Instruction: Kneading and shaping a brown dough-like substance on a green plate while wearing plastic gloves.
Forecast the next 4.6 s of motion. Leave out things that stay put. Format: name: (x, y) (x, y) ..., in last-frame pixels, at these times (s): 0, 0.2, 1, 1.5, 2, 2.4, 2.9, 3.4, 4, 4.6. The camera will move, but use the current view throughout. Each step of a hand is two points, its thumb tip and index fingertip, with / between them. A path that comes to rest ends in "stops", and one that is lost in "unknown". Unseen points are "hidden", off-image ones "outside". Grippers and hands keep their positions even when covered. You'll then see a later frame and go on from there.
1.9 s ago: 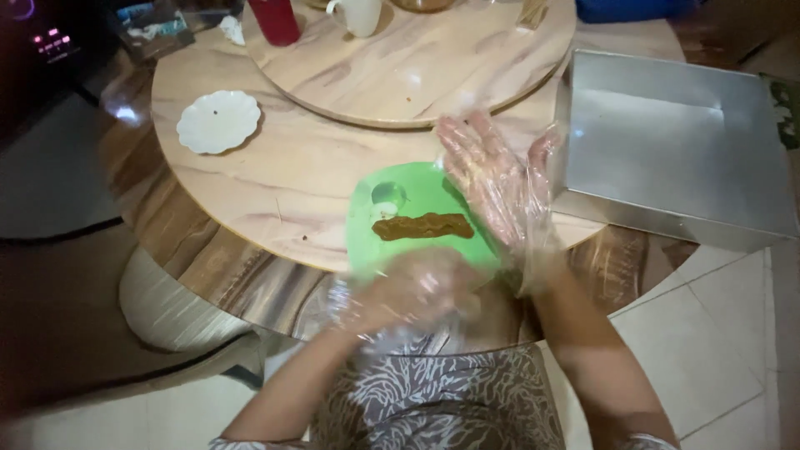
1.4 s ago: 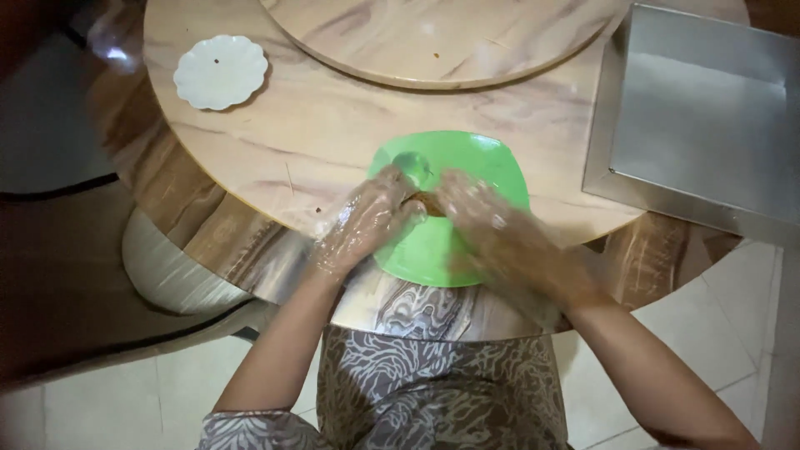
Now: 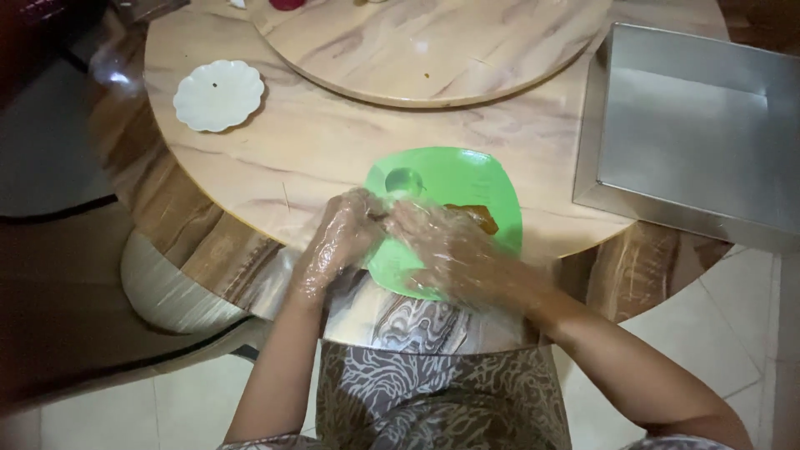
brown dough: (458, 215) (411, 220) (440, 208) (449, 214) (443, 199) (451, 208) (435, 206) (439, 210) (433, 217) (449, 213)
left hand: (383, 223)/(390, 218) (393, 227)/(396, 218) (426, 230)/(428, 222) (434, 237)/(442, 209) (439, 204)/(441, 203) (444, 198)/(431, 210) (419, 225)/(428, 198) (436, 221)/(440, 204) (442, 222)/(445, 215) (454, 228)/(444, 208)
right hand: (398, 286)/(387, 229) (418, 286)/(411, 235) (441, 221)/(431, 207) (458, 220)/(453, 207) (471, 199)/(454, 185) (458, 208)/(441, 200) (451, 205)/(442, 193) (441, 215)/(432, 189) (440, 211)/(442, 215) (448, 228)/(453, 209)

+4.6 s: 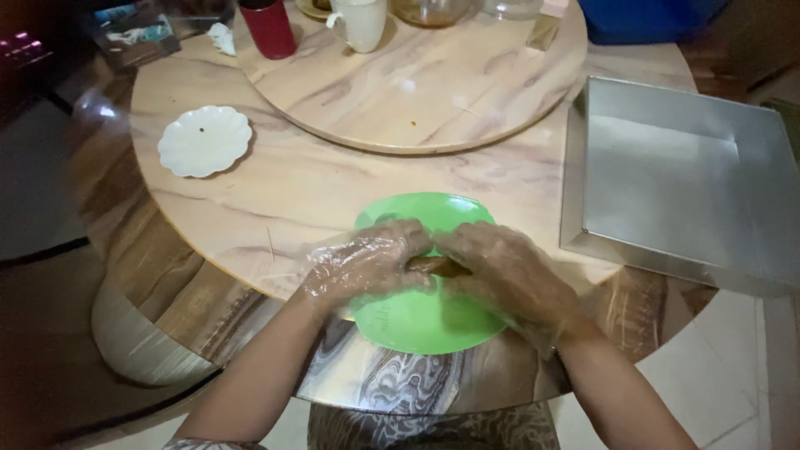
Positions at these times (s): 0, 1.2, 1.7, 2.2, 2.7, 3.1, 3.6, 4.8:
left hand: (443, 281)/(432, 259) (403, 278)/(403, 262) (431, 316)/(400, 289) (434, 281)/(426, 257) (422, 277)/(419, 269) (432, 270)/(429, 263) (422, 280)/(420, 269) (412, 302)/(420, 262)
right hand: (436, 282)/(441, 262) (465, 277)/(447, 249) (440, 307)/(414, 240) (424, 287)/(414, 252) (434, 274)/(429, 261) (443, 260)/(447, 252) (440, 266)/(438, 263) (426, 281)/(418, 247)

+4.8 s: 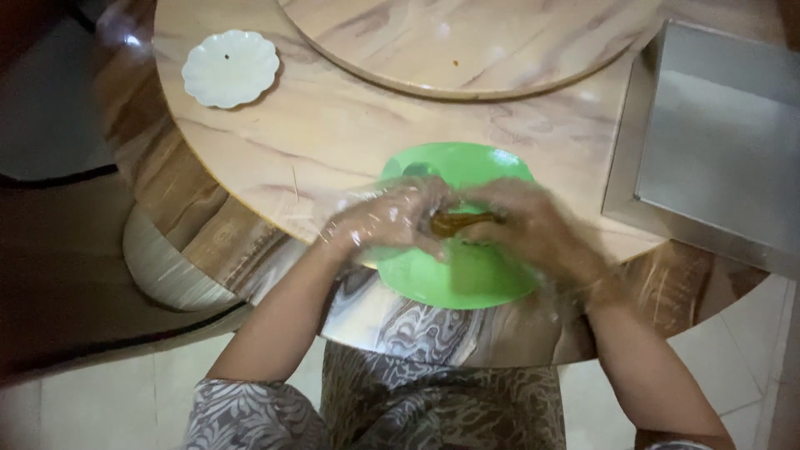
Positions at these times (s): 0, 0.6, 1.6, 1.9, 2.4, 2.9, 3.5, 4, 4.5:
brown dough: (460, 222) (454, 222) (459, 218) (457, 216) (444, 227) (458, 226) (462, 237) stops
left hand: (438, 259)/(450, 219) (437, 239)/(453, 216) (444, 238)/(449, 219) (444, 232)/(447, 218) (457, 234)/(449, 215) (459, 229)/(452, 224) (447, 160)/(463, 132) (421, 107)/(423, 86) (425, 124)/(418, 72)
right hand: (457, 239)/(452, 202) (465, 232)/(459, 220) (459, 239)/(468, 225) (461, 231)/(472, 227) (457, 223)/(458, 223) (464, 226)/(470, 226) (473, 206)/(482, 185) (416, 264)/(427, 224) (419, 278)/(413, 272)

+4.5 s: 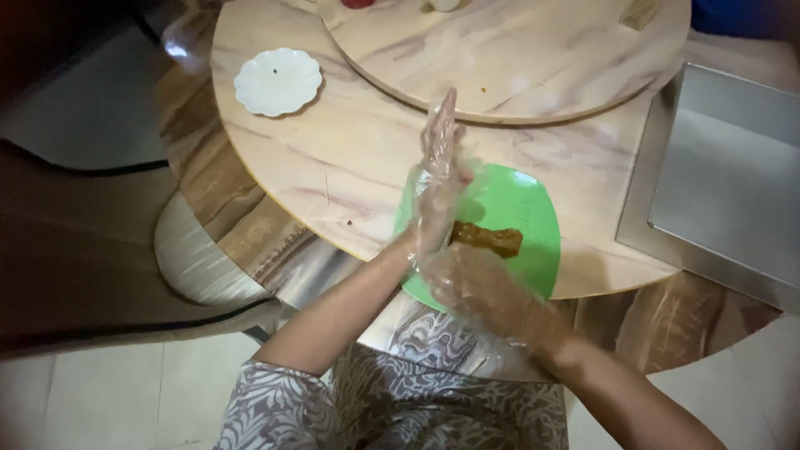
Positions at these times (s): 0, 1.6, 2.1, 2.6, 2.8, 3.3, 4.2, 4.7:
brown dough: (482, 239) (482, 239) (467, 224) (468, 217) (471, 217) (478, 229) (476, 232) (460, 236)
left hand: (451, 136)/(447, 92) (454, 155)/(440, 99) (467, 219)/(473, 177) (441, 237)/(458, 221) (444, 232)/(460, 220) (456, 241)/(457, 235) (472, 273)/(475, 238) (431, 250)/(447, 223)
right hand: (432, 283)/(427, 276) (434, 274)/(430, 280) (489, 249)/(485, 223) (479, 245)/(478, 235) (486, 255)/(479, 226) (480, 262)/(474, 220) (477, 258)/(458, 234) (480, 254)/(472, 227)

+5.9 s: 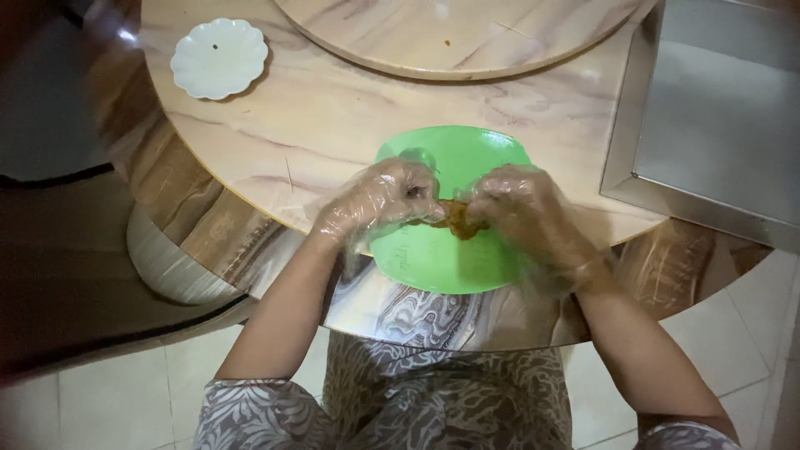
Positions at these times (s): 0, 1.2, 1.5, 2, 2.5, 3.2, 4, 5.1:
brown dough: (458, 217) (452, 203) (452, 204) (456, 201) (455, 213) (445, 212) (454, 209) (455, 211)
left hand: (439, 211)/(434, 202) (439, 233)/(457, 185) (453, 226)/(455, 196) (462, 220)/(451, 201) (446, 234)/(449, 204) (445, 228)/(447, 204) (455, 226)/(465, 195) (454, 225)/(459, 204)
right hand: (459, 210)/(470, 211) (464, 231)/(464, 190) (467, 214)/(465, 205) (468, 202)/(477, 202) (463, 231)/(448, 176) (468, 223)/(455, 192) (473, 209)/(469, 199) (474, 210)/(480, 207)

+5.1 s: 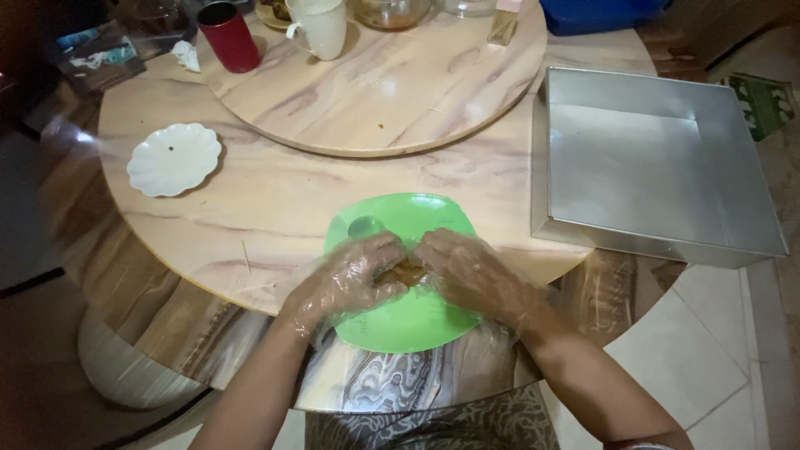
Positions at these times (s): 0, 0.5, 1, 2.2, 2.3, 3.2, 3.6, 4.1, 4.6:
left hand: (403, 286)/(405, 266) (416, 292)/(414, 264) (419, 291)/(417, 262) (407, 290)/(411, 268) (409, 289)/(413, 264) (378, 300)/(389, 272) (369, 294)/(376, 276) (363, 288)/(371, 268) (396, 280)/(403, 261)
right hand: (422, 268)/(428, 265) (414, 274)/(418, 262) (419, 276)/(419, 255) (421, 269)/(417, 264) (424, 268)/(417, 264) (420, 282)/(422, 267) (435, 279)/(425, 268) (426, 276)/(417, 263) (401, 279)/(407, 272)

